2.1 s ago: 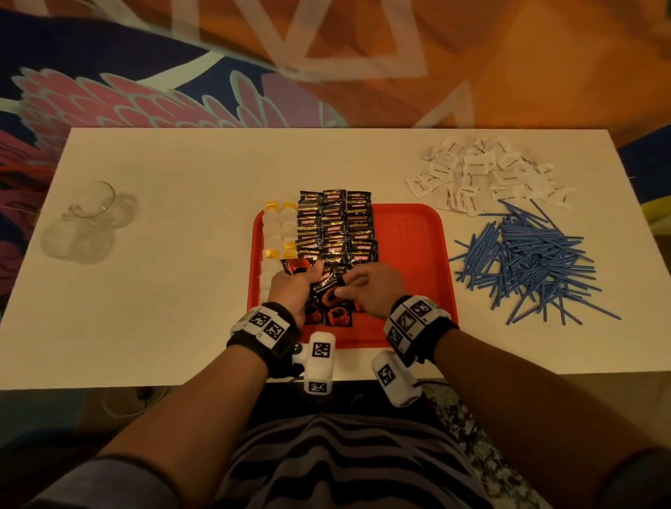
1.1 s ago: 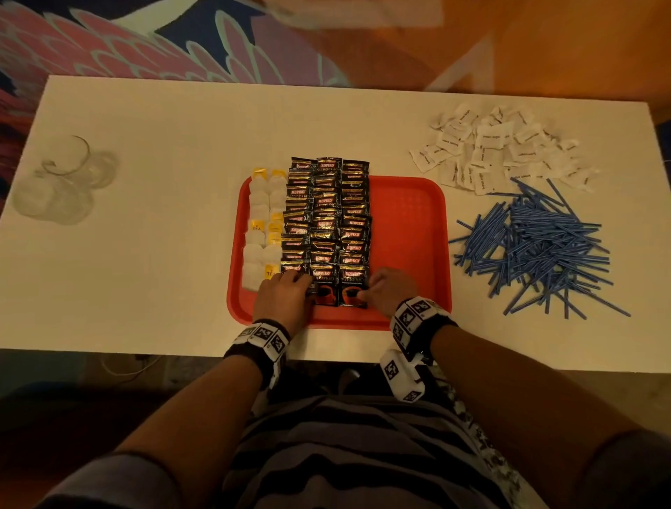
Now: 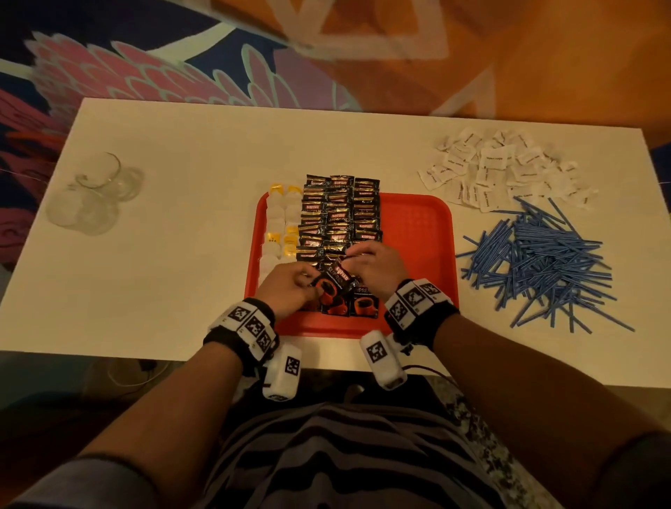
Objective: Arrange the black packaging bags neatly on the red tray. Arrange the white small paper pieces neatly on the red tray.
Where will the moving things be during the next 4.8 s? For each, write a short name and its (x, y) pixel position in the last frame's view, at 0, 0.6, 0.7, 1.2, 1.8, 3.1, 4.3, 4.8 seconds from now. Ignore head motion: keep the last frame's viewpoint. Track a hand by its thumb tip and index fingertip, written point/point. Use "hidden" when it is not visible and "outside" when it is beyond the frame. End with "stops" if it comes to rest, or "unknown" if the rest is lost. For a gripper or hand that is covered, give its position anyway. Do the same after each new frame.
black coffee sachet: (332, 283) (330, 297) (332, 304) (333, 312) stops
bunch of white paper packets: hidden hidden hidden hidden hidden (476, 180) (424, 199) (358, 210)
left hand: (323, 291)/(323, 281) (319, 279)/(314, 275) (311, 282)/(308, 279) (293, 292)/(289, 291) (271, 255)/(280, 257) (480, 195)/(469, 180) (432, 147)/(446, 192) (372, 164)/(379, 192)
right hand: (343, 262)/(345, 254) (336, 294)/(340, 299) (339, 301)/(344, 303) (337, 311)/(350, 312) (371, 308)/(382, 314) (495, 260)/(500, 265) (428, 198)/(427, 172) (412, 170)/(425, 165)

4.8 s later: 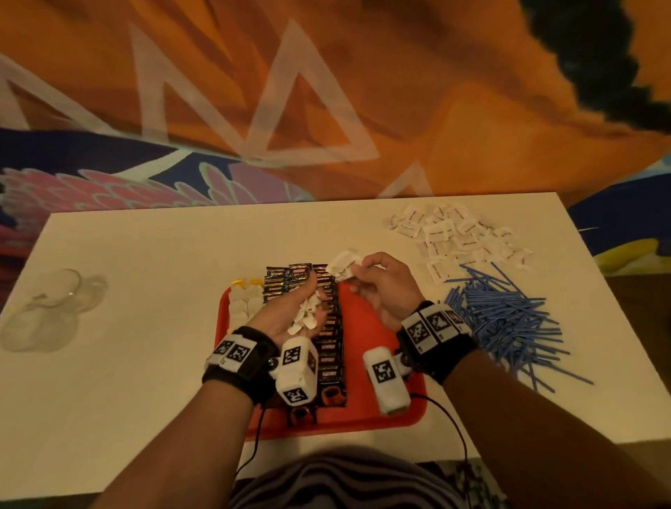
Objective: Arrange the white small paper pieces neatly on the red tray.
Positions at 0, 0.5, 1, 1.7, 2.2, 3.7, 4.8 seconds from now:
bunch of white paper packets: (306, 313) (300, 291) (325, 295) (276, 311) (249, 323) (320, 326) (312, 298)
white paper packet: (344, 264) (335, 294) (362, 286) (359, 287) (348, 282) stops
left hand: (315, 269)/(324, 294) (328, 290)/(323, 289) (345, 290)/(345, 285) (293, 293)/(297, 303) (267, 310)/(270, 321) (328, 301)/(341, 301) (331, 288)/(333, 290)
right hand: (351, 271)/(361, 267) (337, 283)/(333, 284) (360, 287)/(363, 281) (363, 286)/(370, 283) (349, 282)/(358, 281) (355, 294)/(358, 289) (352, 307)/(353, 303)

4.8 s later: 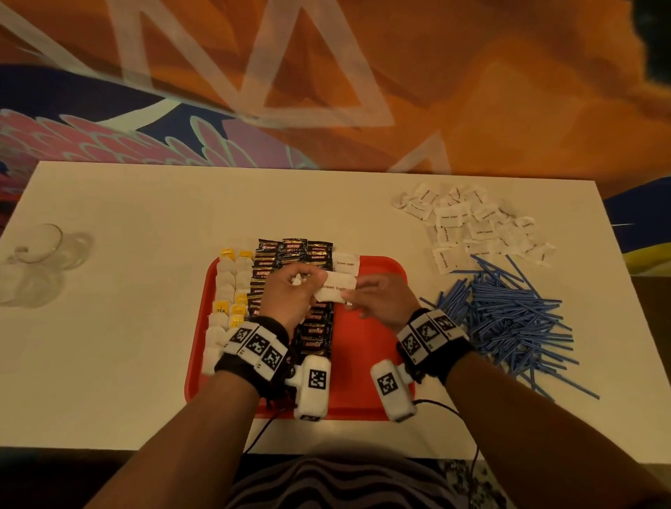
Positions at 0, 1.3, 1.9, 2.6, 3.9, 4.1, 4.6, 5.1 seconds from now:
bunch of white paper packets: (299, 280) (268, 288) (280, 310) (316, 311) (301, 281) (299, 280) (301, 281) hidden
white paper packet: (337, 287) (361, 265) (363, 264) hidden (361, 259) stops
left hand: (321, 272)/(322, 274) (287, 277)/(288, 281) (279, 276)/(290, 291) (324, 274)/(337, 281) (320, 270)/(324, 273) (323, 264)/(326, 274) (327, 274)/(325, 275) (321, 272)/(321, 274)
right hand: (342, 294)/(345, 289) (359, 276)/(376, 271) (361, 273)/(379, 268) (340, 291)/(338, 292) (327, 301)/(332, 292) (337, 277)/(342, 270) (344, 259)/(337, 268) (337, 266)/(330, 277)

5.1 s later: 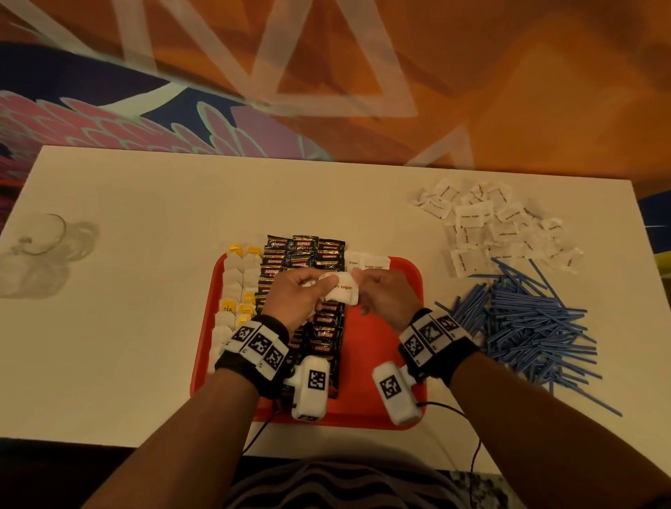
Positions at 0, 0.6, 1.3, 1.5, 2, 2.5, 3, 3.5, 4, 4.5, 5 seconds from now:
bunch of white paper packets: hidden hidden hidden hidden hidden (317, 298) (326, 276) hidden hidden hidden hidden
white paper packet: (341, 288) (346, 283) (368, 272) (359, 272) (358, 269) hidden hidden hidden hidden (354, 271) (354, 271)
white paper packet: hidden hidden hidden hidden hidden hidden (350, 267) (348, 282) (351, 282) (376, 273) (377, 272)
left hand: (334, 276)/(334, 279) (336, 265)/(337, 275) (312, 266)/(318, 275) (295, 270)/(303, 279) (292, 274)/(300, 288) (305, 246)/(330, 273) (341, 273)/(343, 275) (334, 274)/(335, 269) (323, 264)/(329, 274) (295, 277)/(300, 283) (293, 274)/(299, 282)
right hand: (351, 270)/(343, 282) (356, 278)/(352, 272) (370, 275)/(374, 282) (362, 274)/(369, 273) (359, 269)/(376, 274) (325, 281)/(329, 282) (351, 271)/(359, 263) (363, 264)/(365, 258) (353, 289)/(358, 286) (382, 277)/(387, 271) (384, 272)/(396, 268)

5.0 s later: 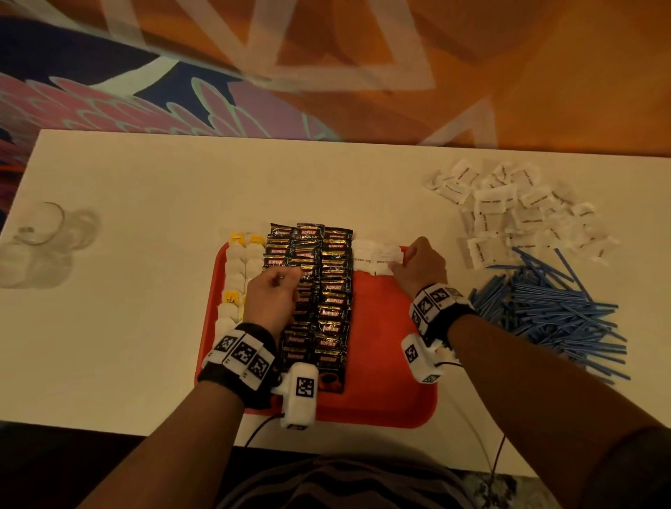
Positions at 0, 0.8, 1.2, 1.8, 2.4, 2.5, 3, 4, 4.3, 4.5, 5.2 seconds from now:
bunch of white paper packets: hidden (319, 308) (342, 306) hidden hidden hidden hidden hidden hidden hidden hidden
white paper packet: hidden hidden (349, 286) (362, 286) (368, 303) (366, 301) (359, 293) (367, 267) stops
left hand: (295, 267)/(302, 275) (297, 245)/(337, 268) (332, 246)/(369, 272) (345, 279)/(351, 276) (363, 302)/(359, 285) (357, 298)/(354, 285) (331, 274)/(334, 287) (281, 286)/(284, 295) (280, 292)/(283, 299) (285, 313)/(297, 295) (364, 278)/(372, 258)
right hand: (394, 262)/(408, 258) (339, 280)/(344, 280) (361, 281)/(363, 285) (379, 286)/(387, 291) (375, 283)/(369, 293) (367, 302)/(366, 295) (369, 296)/(372, 292) (374, 264)/(386, 262) (371, 271)/(373, 257) (376, 269)/(380, 258) (371, 293)/(374, 271)

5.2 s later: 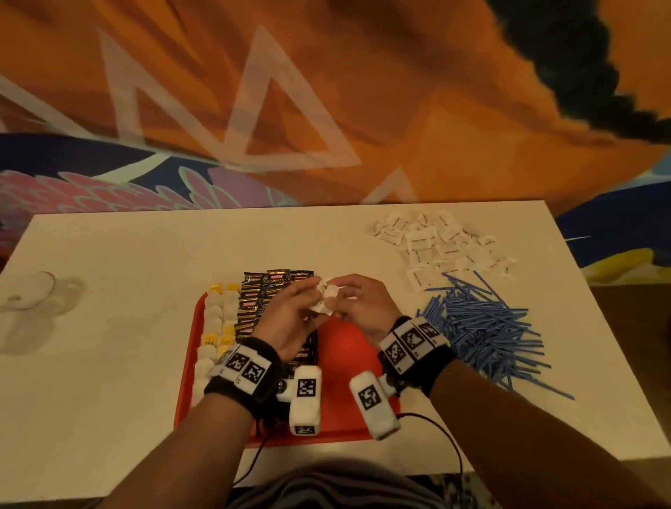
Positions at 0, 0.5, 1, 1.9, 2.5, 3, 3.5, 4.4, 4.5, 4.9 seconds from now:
white paper packet: (325, 298) (329, 300) (329, 301) (339, 316) (344, 301) (342, 302) hidden hidden hidden hidden
bunch of white paper packets: hidden hidden hidden hidden hidden hidden hidden (408, 269) (405, 263) (402, 282)
left hand: (320, 295)/(325, 280) (326, 297)/(327, 289) (322, 307)/(324, 291) (295, 312)/(302, 314) (261, 336)/(267, 336) (260, 341)/(267, 338) (389, 295)/(381, 285) (406, 276)/(400, 268) (407, 269)/(402, 266) (399, 291)/(406, 284)
right hand: (326, 305)/(327, 288) (326, 297)/(333, 290) (332, 300)/(335, 295) (342, 315)/(348, 312) (348, 300)/(359, 300) (337, 310)/(342, 301) (409, 321)/(416, 316) (446, 329)/(450, 324) (444, 329)/(449, 323) (427, 289)/(436, 279)

